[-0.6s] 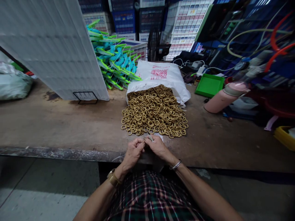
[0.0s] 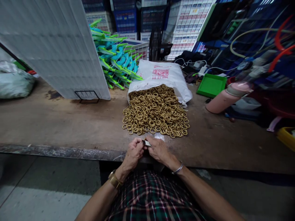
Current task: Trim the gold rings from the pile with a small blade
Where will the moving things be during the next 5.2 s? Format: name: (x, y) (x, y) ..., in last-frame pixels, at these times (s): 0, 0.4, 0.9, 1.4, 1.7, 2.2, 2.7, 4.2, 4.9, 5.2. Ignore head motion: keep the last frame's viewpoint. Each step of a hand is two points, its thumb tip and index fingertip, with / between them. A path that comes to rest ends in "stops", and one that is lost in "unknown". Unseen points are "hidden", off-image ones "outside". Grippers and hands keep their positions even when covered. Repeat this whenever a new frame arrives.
small blade with white handle: (147, 143) (147, 143) (145, 143) (148, 139) (147, 141) (148, 140) (146, 142) (142, 146) (146, 135) (143, 133)
gold ring: (143, 143) (143, 143) (142, 143) (140, 143) (141, 145) (140, 145) (138, 146) (137, 147) (135, 148) (133, 152)
left hand: (144, 141)/(143, 144) (145, 141)/(143, 145) (141, 143)/(141, 147) (138, 141)/(139, 146) (137, 142)/(137, 147) (139, 144)/(138, 146) (140, 143)/(138, 144) (139, 145)/(134, 146) (137, 148)/(137, 144) (133, 146)/(135, 145)
right hand: (150, 145)/(146, 145) (150, 145)/(145, 143) (149, 146)/(145, 142) (142, 139)/(143, 148) (141, 140)/(142, 146) (141, 140)/(141, 144) (139, 144)/(137, 142) (147, 148)/(142, 147) (147, 137)/(144, 133) (144, 133)/(143, 132)

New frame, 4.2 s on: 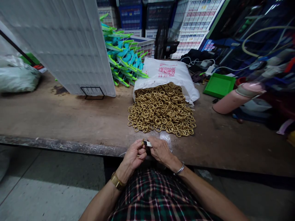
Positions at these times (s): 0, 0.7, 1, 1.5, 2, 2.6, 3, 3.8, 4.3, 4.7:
small blade with white handle: (148, 144) (152, 132) (149, 130) (162, 129) (159, 135) (155, 135) (155, 137) (150, 142) (151, 133) (149, 131)
gold ring: (144, 144) (142, 145) (140, 149) hidden hidden hidden hidden hidden hidden hidden
gold ring: hidden hidden hidden (157, 128) (150, 137) (151, 142) (149, 141) (147, 142) (143, 141) hidden
left hand: (146, 142)/(141, 143) (144, 145)/(144, 141) (139, 143)/(142, 142) (147, 136)/(146, 136) (150, 136)/(149, 136) (150, 145)/(151, 140) (149, 140)/(150, 143) (147, 140)/(147, 145) (143, 139)/(145, 144) (140, 140)/(141, 141)
right hand: (153, 146)/(148, 144) (153, 134)/(150, 131) (150, 131)/(149, 130) (155, 129)/(155, 132) (152, 135)/(152, 139) (151, 141)/(153, 144) (148, 138)/(151, 144) (154, 147)/(148, 146) (151, 135)/(151, 133) (151, 134)/(150, 131)

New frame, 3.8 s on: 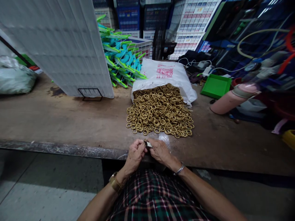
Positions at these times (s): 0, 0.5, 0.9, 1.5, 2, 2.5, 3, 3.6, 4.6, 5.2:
small blade with white handle: (149, 144) (149, 135) (148, 133) (151, 141) (151, 139) (152, 139) (152, 141) (148, 140) (153, 132) (160, 133)
left hand: (146, 142)/(145, 147) (142, 141)/(143, 147) (138, 142)/(139, 143) (145, 141)/(144, 144) (145, 143)/(145, 146) (144, 142)/(143, 146) (142, 143)/(143, 146) (145, 146)/(144, 150) (140, 141)/(140, 146) (147, 141)/(148, 139)
right hand: (152, 149)/(147, 148) (149, 137)/(149, 135) (150, 135)/(149, 132) (146, 140)/(147, 143) (145, 139)/(147, 146) (145, 140)/(146, 145) (148, 142)/(146, 145) (152, 144)/(148, 142) (154, 133)/(152, 132) (155, 135)/(155, 138)

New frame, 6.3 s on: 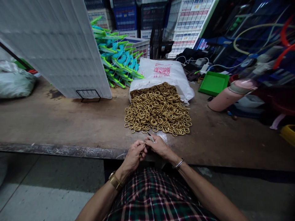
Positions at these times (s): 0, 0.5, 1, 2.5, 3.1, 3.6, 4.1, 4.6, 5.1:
small blade with white handle: (152, 138) (148, 143) (148, 143) (154, 136) (151, 137) (150, 139) (151, 140) (145, 144) (146, 142)
small bunch of gold rings: hidden (140, 153) hidden (137, 150) (138, 150) hidden hidden hidden (134, 148)
left hand: (145, 143)/(145, 147) (144, 141)/(143, 144) (144, 141)/(143, 145) (137, 137)/(140, 142) (141, 139)/(141, 142) (145, 142)/(145, 146) (143, 143)/(143, 147) (142, 143)/(142, 146) (143, 144)/(142, 149)
right hand: (145, 141)/(147, 144) (151, 145)/(147, 146) (151, 145)/(148, 143) (146, 137)/(146, 139) (145, 139)/(144, 143) (144, 139)/(147, 144) (147, 141)/(146, 145) (150, 147)/(144, 146) (150, 145)/(145, 142)

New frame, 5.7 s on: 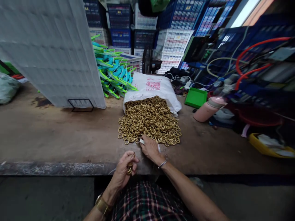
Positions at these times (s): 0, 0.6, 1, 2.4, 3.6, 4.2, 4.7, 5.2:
small blade with white handle: (142, 141) (145, 143) (145, 145) (142, 148) (147, 141) (149, 137) (151, 141) (144, 150)
gold ring: hidden hidden (139, 150) (136, 155) (133, 155) hidden hidden hidden
gold ring: hidden hidden hidden hidden hidden hidden (144, 142) (140, 152)
small bunch of gold rings: (130, 168) (129, 165) (128, 157) (130, 168) (128, 169) (127, 163) (130, 160) (131, 159)
left hand: (134, 154)/(134, 155) (131, 150)/(130, 157) (135, 153)/(135, 150) (136, 155)/(135, 159) (132, 155)/(132, 160) (129, 151)/(132, 153) (133, 149)/(133, 150) (139, 149)/(139, 152)
right hand: (141, 142)/(141, 140) (145, 144)/(143, 142) (141, 149)/(141, 150) (137, 149)/(140, 155) (148, 144)/(145, 140) (150, 138)/(146, 135) (146, 140)/(145, 143) (140, 150)/(143, 155)

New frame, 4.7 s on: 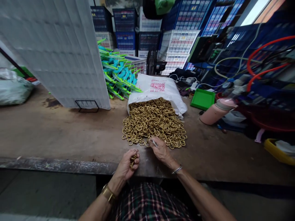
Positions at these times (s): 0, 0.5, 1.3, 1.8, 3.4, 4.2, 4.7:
small blade with white handle: (154, 143) (148, 151) (151, 149) (150, 150) (145, 154) (149, 147) (151, 150)
gold ring: (148, 144) (143, 154) (144, 154) (144, 156) (147, 161) hidden hidden
small bunch of gold rings: (133, 161) (134, 160) (136, 157) hidden (140, 167) hidden hidden
left hand: (137, 150)/(136, 151) (143, 151)/(142, 154) (143, 153)/(143, 155) (145, 155)/(144, 157) (147, 163)/(144, 169) unknown
right hand: (149, 142)/(149, 145) (144, 151)/(147, 157) (145, 148)/(145, 155) (144, 151)/(147, 156) (149, 159)/(145, 158) (150, 147)/(150, 145) (152, 150)/(149, 148)

